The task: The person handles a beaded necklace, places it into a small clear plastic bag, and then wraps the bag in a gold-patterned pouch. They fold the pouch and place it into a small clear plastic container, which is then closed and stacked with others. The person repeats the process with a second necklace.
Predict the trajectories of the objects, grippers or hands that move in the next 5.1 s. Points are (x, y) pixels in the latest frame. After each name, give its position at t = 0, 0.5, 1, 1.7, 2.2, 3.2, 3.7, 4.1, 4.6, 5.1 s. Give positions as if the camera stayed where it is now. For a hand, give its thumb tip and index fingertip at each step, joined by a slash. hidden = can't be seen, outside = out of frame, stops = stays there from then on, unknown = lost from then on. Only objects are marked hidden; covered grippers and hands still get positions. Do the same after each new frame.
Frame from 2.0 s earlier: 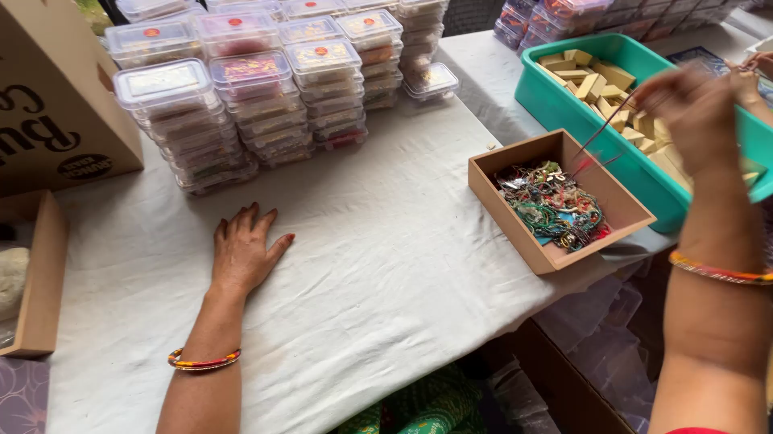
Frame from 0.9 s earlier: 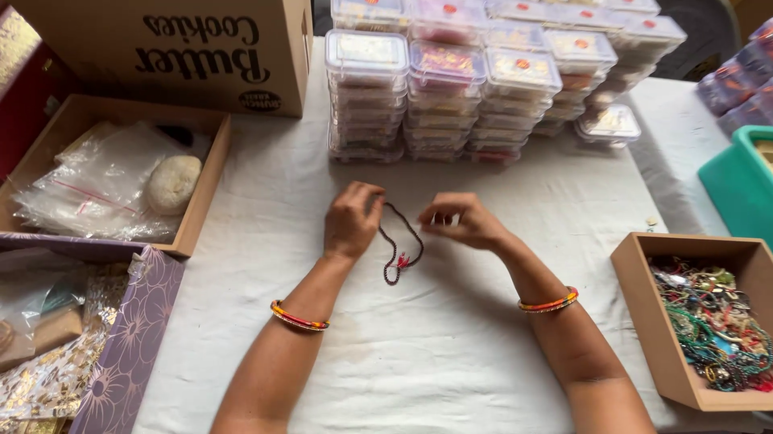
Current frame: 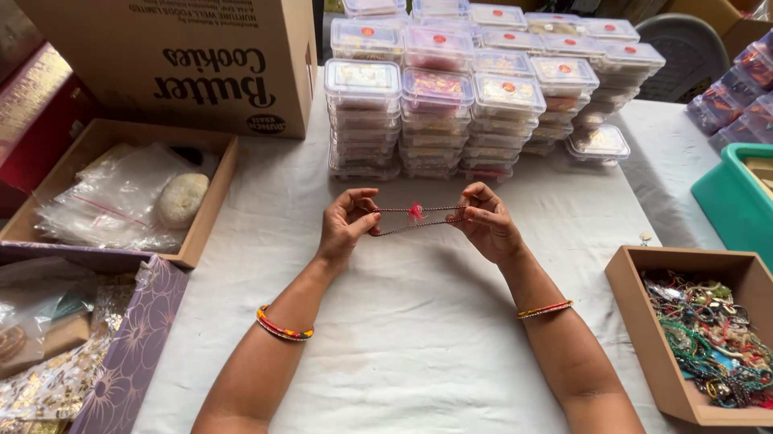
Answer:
dark beaded necklace with red tassel: (415, 217) (412, 223) (408, 229) (407, 232) (407, 231) (414, 211) (417, 211) (414, 208) (408, 201) (411, 213)
left hand: (378, 215)/(376, 193) (420, 256)/(408, 207) (396, 275)/(398, 234) (398, 245)/(395, 233) (388, 230)/(383, 217) (397, 185)/(405, 198) (402, 194)/(411, 203) (409, 197)/(416, 198) (404, 199)/(408, 199) (410, 205)/(414, 207)
right hand: (469, 208)/(467, 194) (408, 257)/(414, 206) (422, 258)/(419, 218) (419, 234)/(421, 226) (420, 229)/(425, 222) (430, 193)/(427, 192) (433, 194)/(432, 189) (422, 198)/(421, 197) (408, 212)/(412, 207) (415, 204)/(414, 210)

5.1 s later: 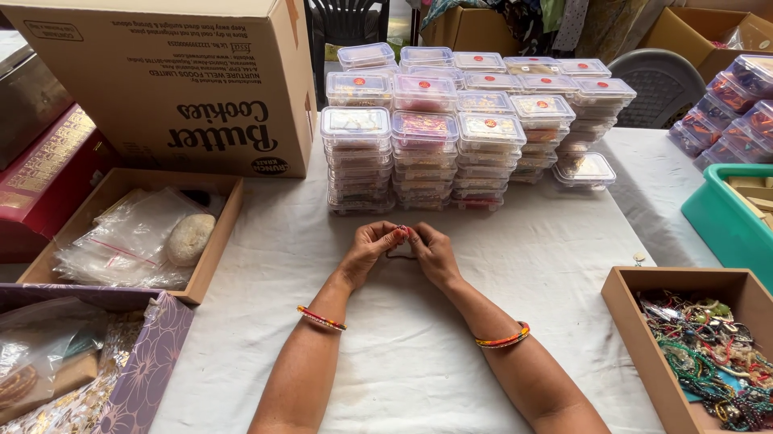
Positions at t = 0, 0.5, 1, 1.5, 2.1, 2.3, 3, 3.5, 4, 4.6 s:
left hand: (401, 232)/(405, 234) (394, 232)/(395, 227) (399, 238)/(402, 238) (396, 230)/(399, 227) (398, 239)/(398, 238) (396, 233)/(401, 234) (390, 228)/(396, 226) (393, 234)/(396, 233) (396, 230)/(393, 218) (392, 238)/(395, 231)
right hand: (406, 231)/(406, 237) (393, 249)/(394, 243) (406, 230)/(407, 234) (390, 259)/(393, 252) (403, 229)/(403, 223) (402, 230)/(406, 228) (400, 241)/(399, 221) (401, 241)/(404, 224) (409, 232)/(418, 218) (394, 238)/(385, 225)

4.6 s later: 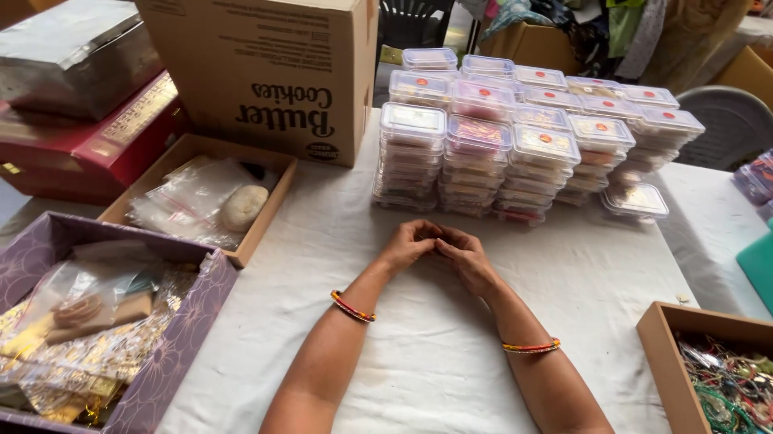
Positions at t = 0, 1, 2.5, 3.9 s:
small clear plastic bag: hidden hidden (396, 253) (419, 254)
left hand: (435, 241)/(440, 235) (252, 146)/(225, 131) (385, 220)/(396, 212) (412, 246)/(408, 241)
right hand: (439, 240)/(430, 227) (454, 238)/(442, 229) (457, 239)/(447, 230) (447, 241)/(440, 230)

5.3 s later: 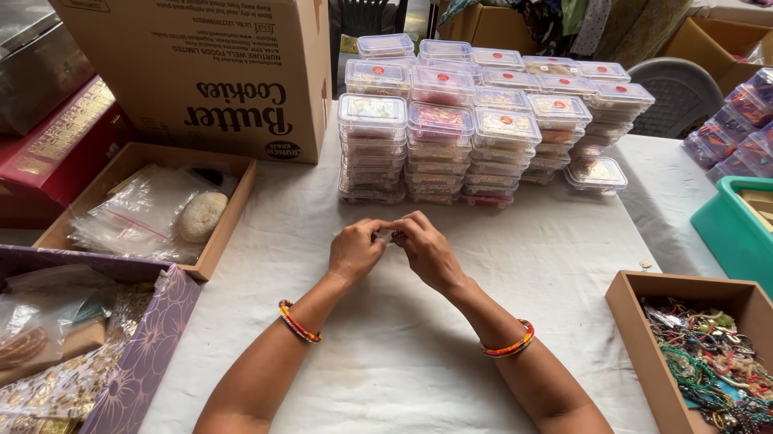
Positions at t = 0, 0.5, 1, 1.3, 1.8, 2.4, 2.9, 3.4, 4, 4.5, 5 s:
dark beaded necklace with red tassel: (397, 237) (391, 248) (397, 259) (401, 267) (388, 234) (379, 235) (375, 232) (373, 228) hidden hidden (401, 230)
small clear plastic bag: (388, 240) (386, 243) (394, 233) (399, 241) (406, 219) (400, 220) (400, 223) (401, 228) (421, 223) (398, 222) (401, 226)
left hand: (380, 238)/(389, 227) (393, 248)/(397, 231) (391, 222)/(389, 215) (412, 234)/(398, 210) (387, 229)/(394, 225) (378, 226)/(379, 225) (367, 219)/(371, 216) (374, 219)/(373, 221) (398, 242)/(406, 231) (393, 235)/(393, 214) (390, 236)/(386, 218)
right hand: (398, 240)/(388, 225) (394, 252)/(391, 246) (400, 234)/(400, 224) (406, 241)/(404, 220) (421, 215)/(429, 197) (422, 227)/(420, 215) (432, 224)/(431, 211) (434, 218)/(431, 215) (435, 215)/(439, 197) (401, 247)/(392, 234) (412, 232)/(414, 222)

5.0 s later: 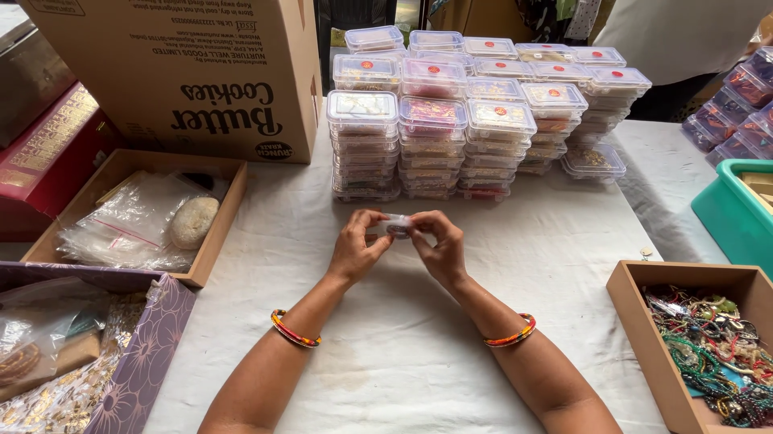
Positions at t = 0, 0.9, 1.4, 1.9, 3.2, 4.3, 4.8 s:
left hand: (388, 236)/(383, 217) (385, 234)/(396, 223) (397, 244)/(395, 219) (385, 237)/(385, 213) (392, 237)/(391, 233) (383, 232)/(378, 220) (387, 229)/(388, 216)
right hand: (410, 231)/(411, 221) (415, 231)/(408, 227) (414, 226)/(420, 225) (428, 230)/(426, 217) (413, 229)/(421, 212) (413, 244)/(401, 217) (401, 237)/(399, 222)

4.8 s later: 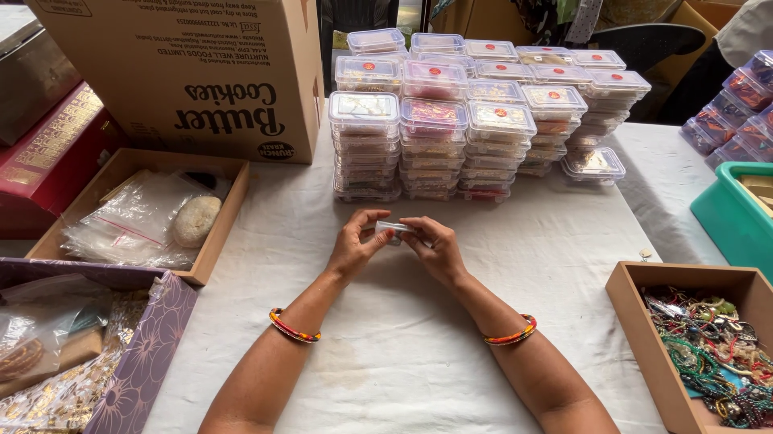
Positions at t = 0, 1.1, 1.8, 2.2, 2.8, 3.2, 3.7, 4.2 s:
dark beaded necklace with red tassel: (394, 234) (387, 233) (392, 238) (393, 237) (419, 217) (434, 210) (426, 215) hidden
small clear plastic bag: (394, 230) (387, 232) (392, 237) (393, 236) (420, 217) (435, 209) (428, 215) (382, 246)
gold-patterned pouch: hidden (14, 379) outside outside (339, 254) (388, 238) (376, 229) (364, 231)
left hand: (388, 229)/(389, 216) (361, 217)/(362, 215) (56, 424)/(45, 408) (11, 367)/(18, 358) (329, 209)/(333, 210) (357, 225)/(338, 208) (413, 276)/(411, 261) (386, 246)/(381, 235)
right hand: (402, 237)/(400, 221) (406, 223)/(402, 219) (409, 227)/(405, 222) (410, 227)/(406, 221) (436, 210)/(436, 206) (452, 205)/(453, 200) (443, 209)/(443, 206) (411, 246)/(406, 242)

